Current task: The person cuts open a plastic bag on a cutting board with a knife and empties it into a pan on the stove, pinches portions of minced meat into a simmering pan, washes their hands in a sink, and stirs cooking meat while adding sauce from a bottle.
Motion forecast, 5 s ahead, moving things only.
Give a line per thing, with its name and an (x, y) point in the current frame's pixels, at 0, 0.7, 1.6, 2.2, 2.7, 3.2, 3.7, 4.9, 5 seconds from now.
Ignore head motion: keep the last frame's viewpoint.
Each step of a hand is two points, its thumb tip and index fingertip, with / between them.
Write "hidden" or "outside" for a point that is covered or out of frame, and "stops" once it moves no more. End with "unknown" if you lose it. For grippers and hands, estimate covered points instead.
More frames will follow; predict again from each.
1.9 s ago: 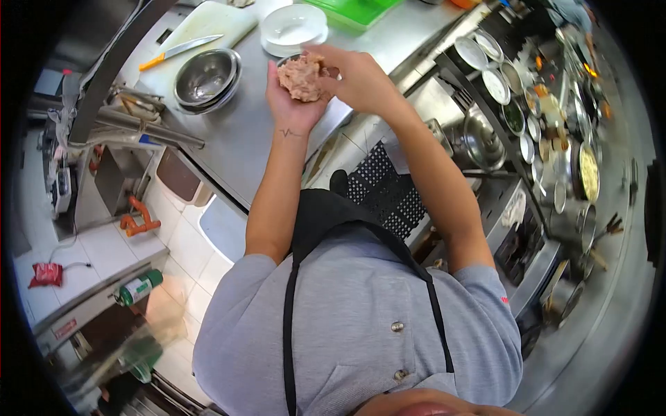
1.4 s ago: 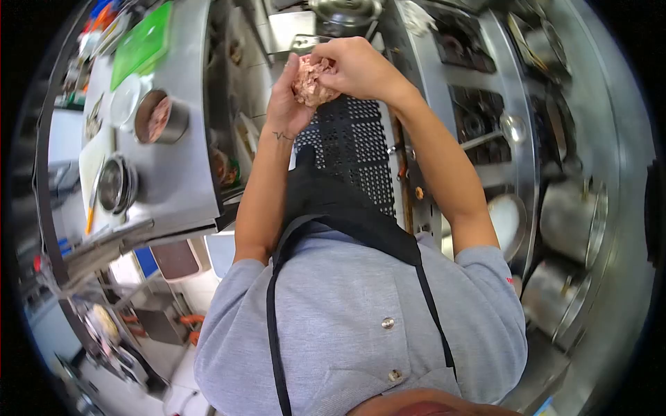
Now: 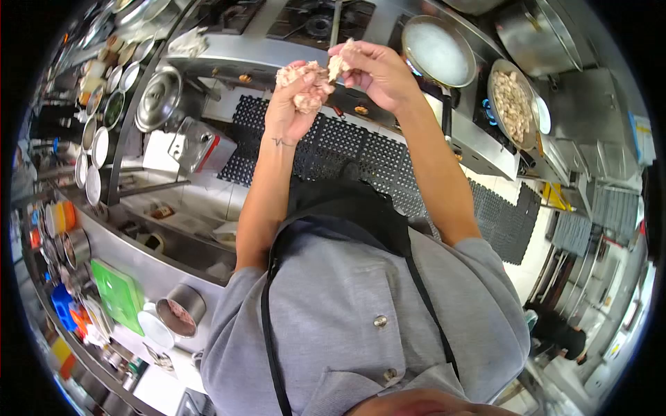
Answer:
lump of raw minced meat: (305, 86) (398, 87) (349, 115) (367, 109) (370, 102) (381, 102) (376, 107) (366, 110) (365, 109)
left hand: (308, 76)/(304, 63) (412, 93)/(403, 73) (354, 115)/(347, 100) (359, 104)/(362, 91) (370, 94)/(363, 85) (382, 90)/(378, 83) (375, 94)/(373, 90) (371, 107)/(372, 99) (371, 106)/(371, 98)
right hand: (345, 57)/(333, 55) (421, 97)/(420, 89) (451, 60)/(448, 74) (407, 107)/(403, 89) (384, 113)/(385, 101) (415, 78)/(400, 81) (433, 80)/(433, 81) (446, 75)/(445, 68) (451, 69)/(450, 63)

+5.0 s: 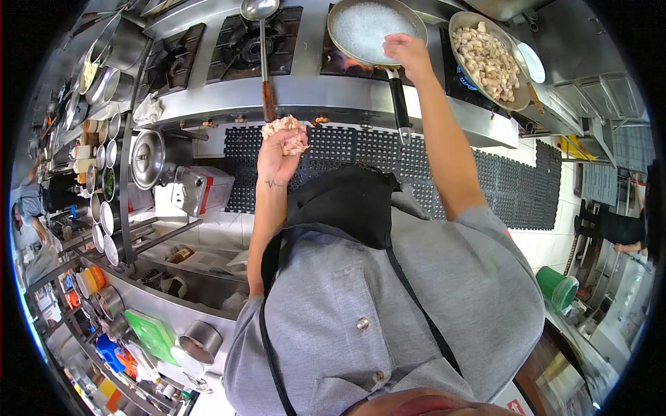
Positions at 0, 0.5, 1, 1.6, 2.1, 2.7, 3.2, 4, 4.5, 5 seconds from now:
lump of raw minced meat: (287, 135) (287, 122) (285, 115) (278, 121) (280, 123) (279, 120) (270, 117) (279, 118) (288, 113) (290, 106)
left hand: (291, 131)/(292, 121) (280, 120)/(284, 106) (274, 114)/(276, 101) (295, 119)/(284, 115) (289, 122)/(284, 108) (260, 119)/(268, 110) (279, 110)/(271, 105) (281, 117)/(271, 109) (288, 111)/(280, 102) (287, 108)/(276, 96)
right hand: (384, 46)/(383, 40) (320, 93)/(316, 81) (310, 111)/(309, 107) (319, 104)/(313, 97) (363, 48)/(361, 58) (291, 128)/(292, 104) (310, 93)/(303, 92) (357, 29)/(353, 37) (306, 113)/(293, 97) (320, 78)/(308, 90)

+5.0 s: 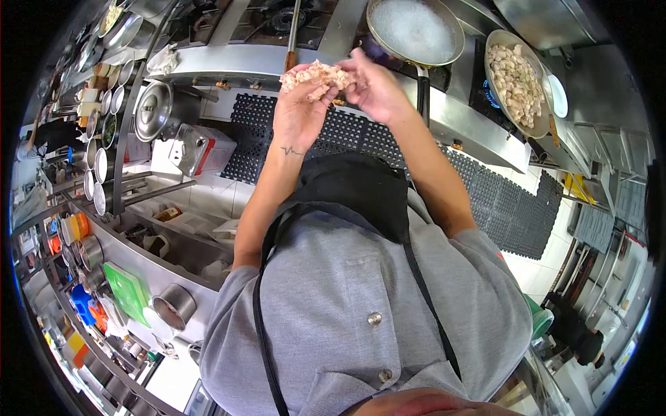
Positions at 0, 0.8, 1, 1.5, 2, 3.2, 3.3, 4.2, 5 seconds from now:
lump of raw minced meat: (316, 79) (296, 77) (304, 82) (295, 80) (298, 82) (305, 84) (301, 85) (302, 91) (321, 90)
left hand: (314, 81)/(304, 66) (311, 77)/(295, 67) (326, 82)/(309, 69) (309, 85)/(292, 69) (309, 91)/(291, 71) (297, 81)/(295, 69) (294, 79)/(297, 67) (296, 88)/(299, 75) (318, 94)/(318, 68)
right hand: (353, 57)/(338, 68) (356, 61)/(339, 67) (333, 76)/(328, 75) (379, 56)/(368, 50) (379, 54)/(374, 57) (320, 88)/(312, 66) (331, 82)/(324, 63) (404, 20)/(401, 20) (330, 99)/(329, 80)

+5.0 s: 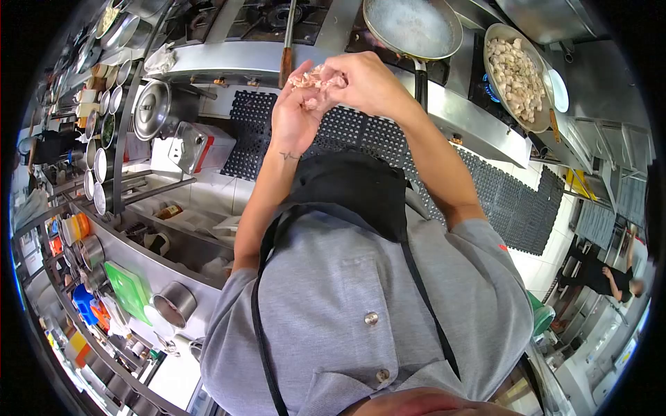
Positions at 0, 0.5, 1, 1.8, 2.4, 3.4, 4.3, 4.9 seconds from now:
lump of raw minced meat: (315, 84) (310, 83) (300, 90) (303, 93) (304, 89) stops
left hand: (312, 89)/(313, 63) (306, 80)/(306, 62) (294, 85)/(294, 69) (295, 90)/(299, 76) (297, 86)/(301, 71) (296, 79)/(297, 67) stops
right hand: (324, 93)/(323, 74) (334, 81)/(333, 62) (347, 56)/(334, 57) (437, 17)/(428, 27) (454, 8)/(452, 28) (346, 65)/(344, 54) (346, 79)/(341, 77) (354, 54)/(342, 67)

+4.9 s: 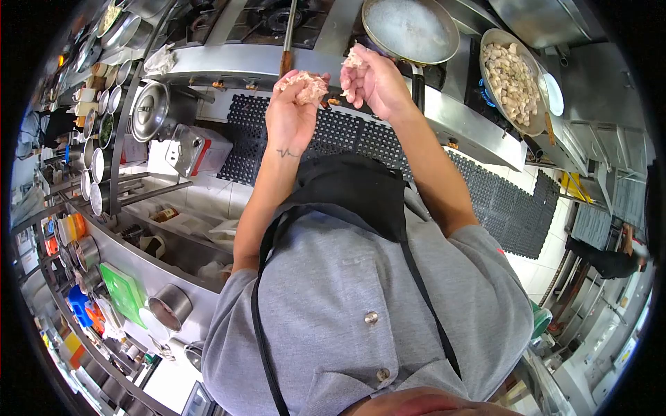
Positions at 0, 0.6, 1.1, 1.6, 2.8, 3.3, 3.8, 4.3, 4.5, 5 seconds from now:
lump of raw minced meat: (305, 89) (306, 87) (306, 91) (322, 105) (308, 98) (329, 94) (326, 97) (327, 93) (331, 102) (323, 90)
left hand: (299, 82)/(296, 71) (301, 80)/(297, 69) (304, 84)/(300, 73) (284, 77)/(329, 76) (296, 85)/(309, 81) (300, 67)/(317, 65) (317, 82)/(323, 75) (318, 82)/(322, 71) (331, 91)/(329, 88) (309, 83)/(305, 79)
right hand: (355, 56)/(342, 70) (337, 54)/(332, 63) (355, 53)/(346, 54) (315, 90)/(321, 82) (414, 26)/(412, 38) (340, 84)/(333, 67) (335, 86)/(329, 80) (338, 95)/(331, 81) (338, 97)/(338, 86) (342, 73)/(337, 64)

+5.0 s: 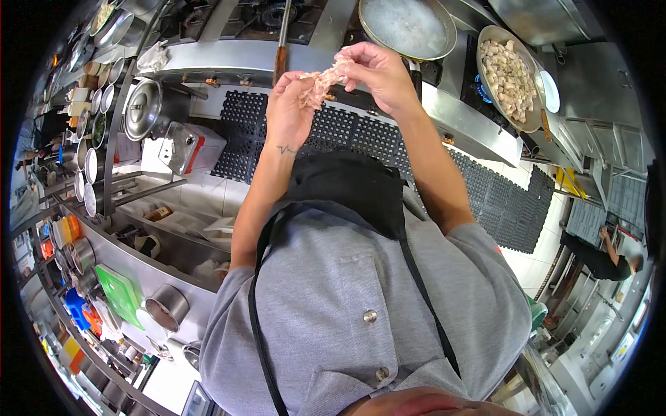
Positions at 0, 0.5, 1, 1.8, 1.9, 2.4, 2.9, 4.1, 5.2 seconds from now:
lump of raw minced meat: (321, 85) (316, 95) (317, 92) (306, 89) (302, 92) (294, 88) (312, 101) (306, 103) (325, 97)
left hand: (306, 78)/(302, 75) (291, 67)/(315, 70) (306, 77)/(320, 76) (303, 78)/(308, 73) (297, 77)/(303, 74) (313, 88)/(302, 78) (325, 103)/(281, 67) (317, 103)/(299, 82) (330, 106)/(316, 73)
right hand: (340, 69)/(335, 60) (318, 99)/(314, 84) (324, 79)/(321, 71) (325, 75)/(315, 66) (322, 83)/(312, 73) (325, 63)/(320, 53) (306, 92)/(302, 84) (378, 29)/(371, 27) (325, 84)/(321, 79)

